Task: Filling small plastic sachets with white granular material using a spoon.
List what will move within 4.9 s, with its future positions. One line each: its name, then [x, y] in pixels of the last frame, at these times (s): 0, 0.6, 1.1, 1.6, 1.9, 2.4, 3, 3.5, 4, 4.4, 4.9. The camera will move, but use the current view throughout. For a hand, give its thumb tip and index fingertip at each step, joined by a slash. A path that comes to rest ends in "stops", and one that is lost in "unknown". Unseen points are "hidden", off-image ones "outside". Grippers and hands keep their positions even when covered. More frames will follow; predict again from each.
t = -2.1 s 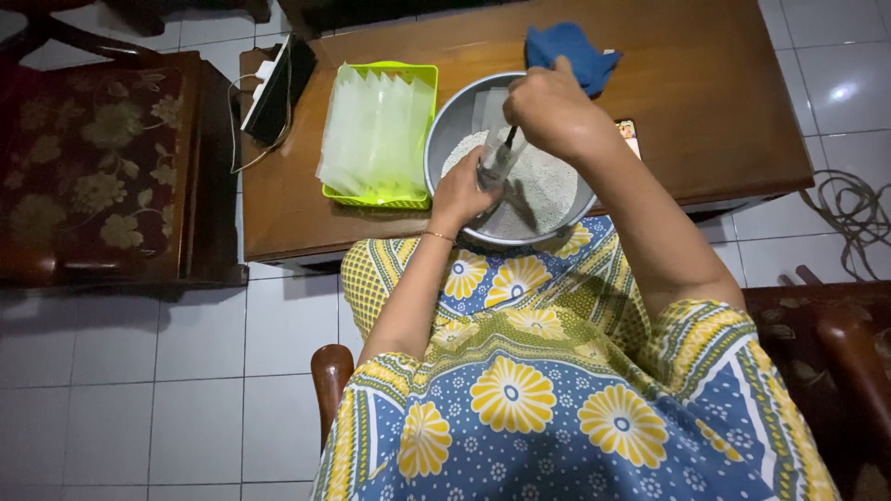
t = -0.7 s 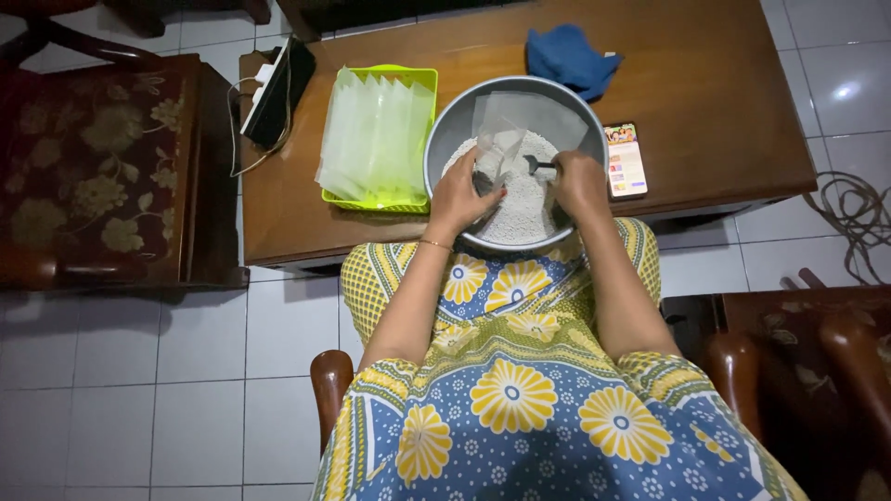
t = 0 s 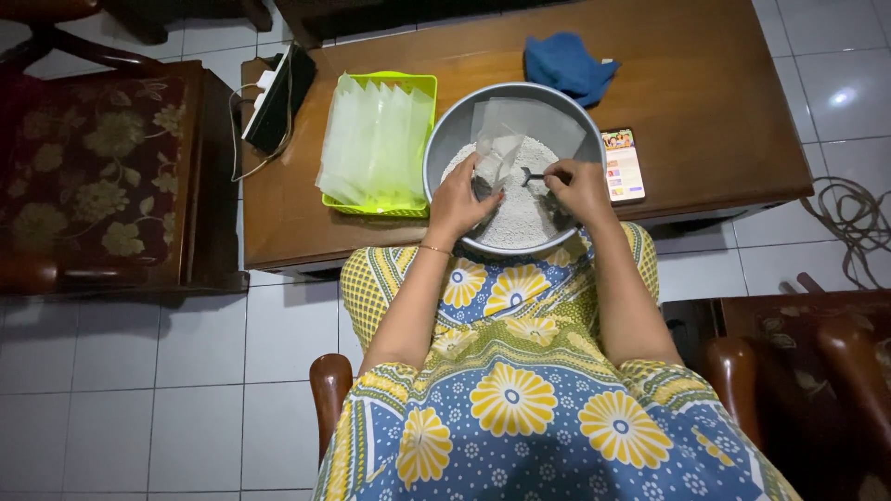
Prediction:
black plastic spoon: [544, 177] [553, 161] [580, 138] [549, 126] [550, 118] [550, 150] [535, 166] [565, 158] [594, 132] [552, 114] [508, 140]
right hand: [548, 178]/[544, 171] [567, 155]/[564, 154] [613, 134]/[609, 133] [570, 124]/[563, 124] [568, 134]/[559, 131] [559, 155]/[556, 151] [548, 160]/[542, 159] [586, 150]/[580, 149] [636, 124]/[627, 123] [585, 89]/[572, 96] [506, 121]/[504, 128]

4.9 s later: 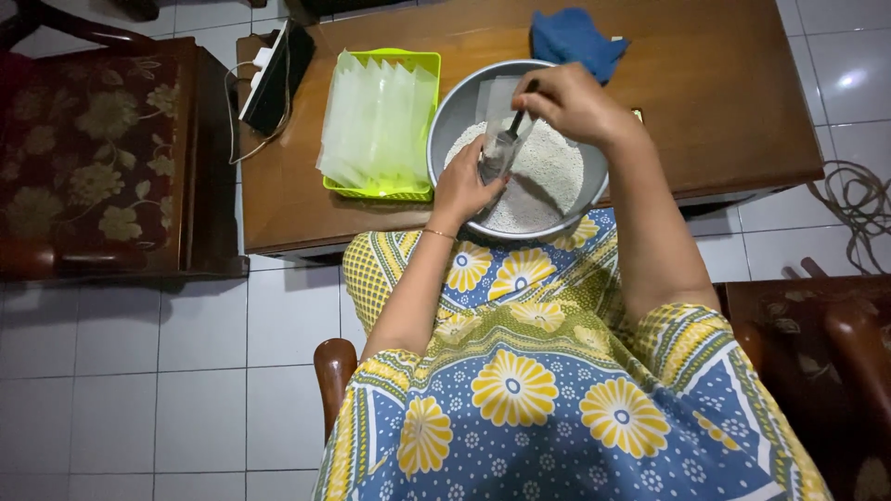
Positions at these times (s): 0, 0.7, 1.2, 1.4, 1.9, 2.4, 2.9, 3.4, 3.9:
black plastic spoon: [518, 120] [518, 117] [574, 138] [557, 146] stops
small clear plastic sachet: [500, 147] [504, 145] [504, 151] [504, 151] [504, 151] [506, 148] [503, 141] [491, 124] [493, 124]
left hand: [504, 178]/[489, 133] [511, 174]/[491, 136] [482, 157]/[471, 128] [478, 161]/[474, 134] [477, 154]/[479, 142] [515, 186]/[489, 125] [515, 175]/[496, 122] [513, 165]/[476, 111] [510, 167]/[477, 109]
right hand: [516, 100]/[514, 107] [525, 99]/[522, 104] [590, 130]/[585, 129] [568, 139]/[564, 139] [574, 146]/[568, 143] [568, 150]/[564, 147] [571, 150]/[566, 147] [566, 151]/[562, 150] [574, 146]/[570, 143]

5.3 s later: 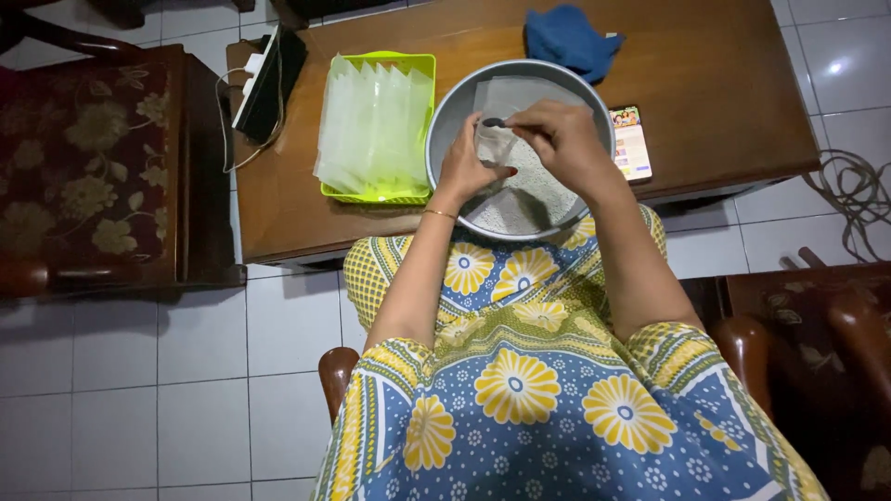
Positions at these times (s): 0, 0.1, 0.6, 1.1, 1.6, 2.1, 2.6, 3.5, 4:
black plastic spoon: [504, 124] [504, 125] [547, 106] [552, 145] [541, 155] [546, 165] [550, 164] [605, 120] [557, 94]
right hand: [517, 127]/[507, 120] [518, 133]/[506, 127] [573, 110]/[562, 106] [560, 147]/[556, 142] [555, 154]/[549, 149] [561, 154]/[553, 156] [567, 151]/[558, 154] [644, 109]/[632, 111] [586, 75]/[574, 82]

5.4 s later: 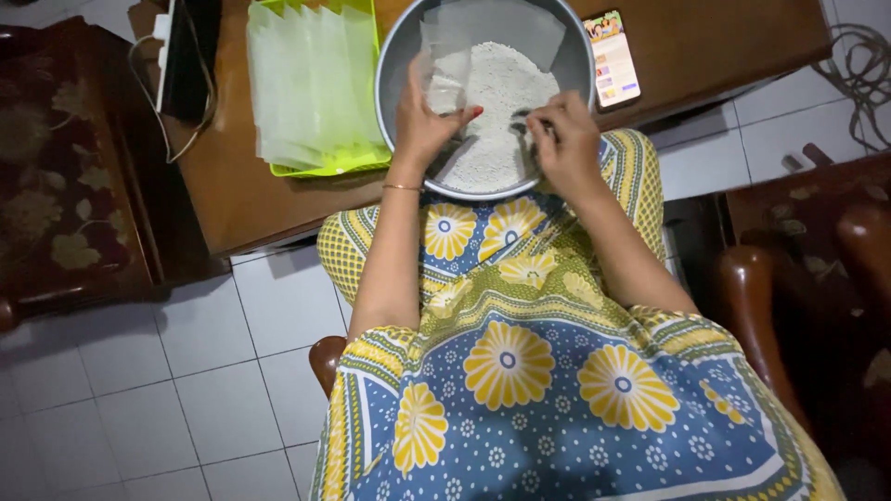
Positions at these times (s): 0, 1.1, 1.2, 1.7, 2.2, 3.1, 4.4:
black plastic spoon: [522, 122] [523, 135] [521, 136] [514, 122] [507, 119] [504, 117] [516, 123]
left hand: [482, 110]/[426, 51] [481, 116]/[422, 60] [480, 115]/[421, 61] [471, 118]/[427, 58] [473, 127]/[429, 67] [464, 133]/[420, 73] [474, 126]/[419, 67]
right hand: [530, 121]/[531, 118] [516, 128]/[514, 130] [517, 128]/[515, 129] [521, 134]/[512, 133] [520, 136]/[512, 136] [521, 136]/[513, 134] [534, 110]/[524, 117]

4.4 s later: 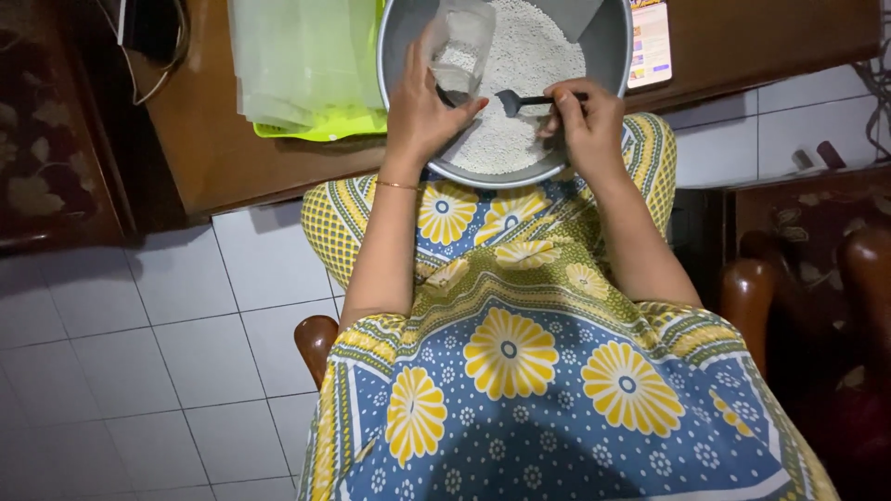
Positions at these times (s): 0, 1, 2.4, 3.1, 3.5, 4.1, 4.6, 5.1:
black plastic spoon: [536, 100] [570, 9] [541, 62] [594, 0] [534, 12] [597, 25] [541, 105] [552, 84]
left hand: [489, 99]/[433, 24] [499, 98]/[440, 19] [490, 101]/[442, 26] [492, 104]/[444, 22] [498, 101]/[446, 19] [441, 76]/[415, 23] [434, 51]/[423, 59] [446, 89]/[431, 11]
right hand: [558, 88]/[546, 94] outside [578, 46]/[559, 53] outside outside/[555, 1] [639, 31]/[616, 42] [549, 136]/[537, 127] [561, 80]/[556, 80]

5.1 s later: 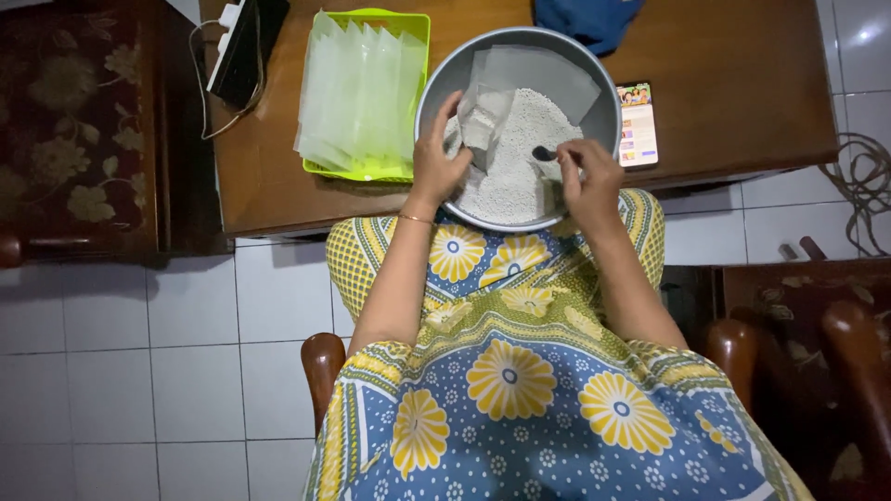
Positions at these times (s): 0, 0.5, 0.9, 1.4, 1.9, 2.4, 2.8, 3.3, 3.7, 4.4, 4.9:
black plastic spoon: [554, 154] [530, 117] [546, 138] [605, 103] [557, 88] [604, 90] [556, 145] [556, 148] [602, 115] [554, 93] [592, 91]
small clear plastic sachet: [482, 125] [482, 121] [488, 123] [489, 124] [492, 125] [493, 122] [492, 123] [488, 125] [487, 133] [501, 134] [497, 127]
left hand: [465, 150]/[459, 89] [496, 165]/[472, 98] [497, 163]/[470, 102] [501, 166]/[472, 99] [505, 170]/[477, 104] [502, 166]/[473, 103] [505, 165]/[473, 103] [497, 162]/[465, 95] [492, 88]/[454, 112] [468, 105]/[476, 119] [465, 99]/[482, 75]
right hand: [562, 152]/[557, 151] [541, 110]/[535, 111] [561, 120]/[554, 122] [648, 79]/[634, 87] [585, 69]/[578, 73] [635, 77]/[625, 81] [569, 127]/[562, 129] [573, 124]/[568, 129] [643, 90]/[632, 98] [582, 78]/[567, 86] [625, 95]/[612, 97]

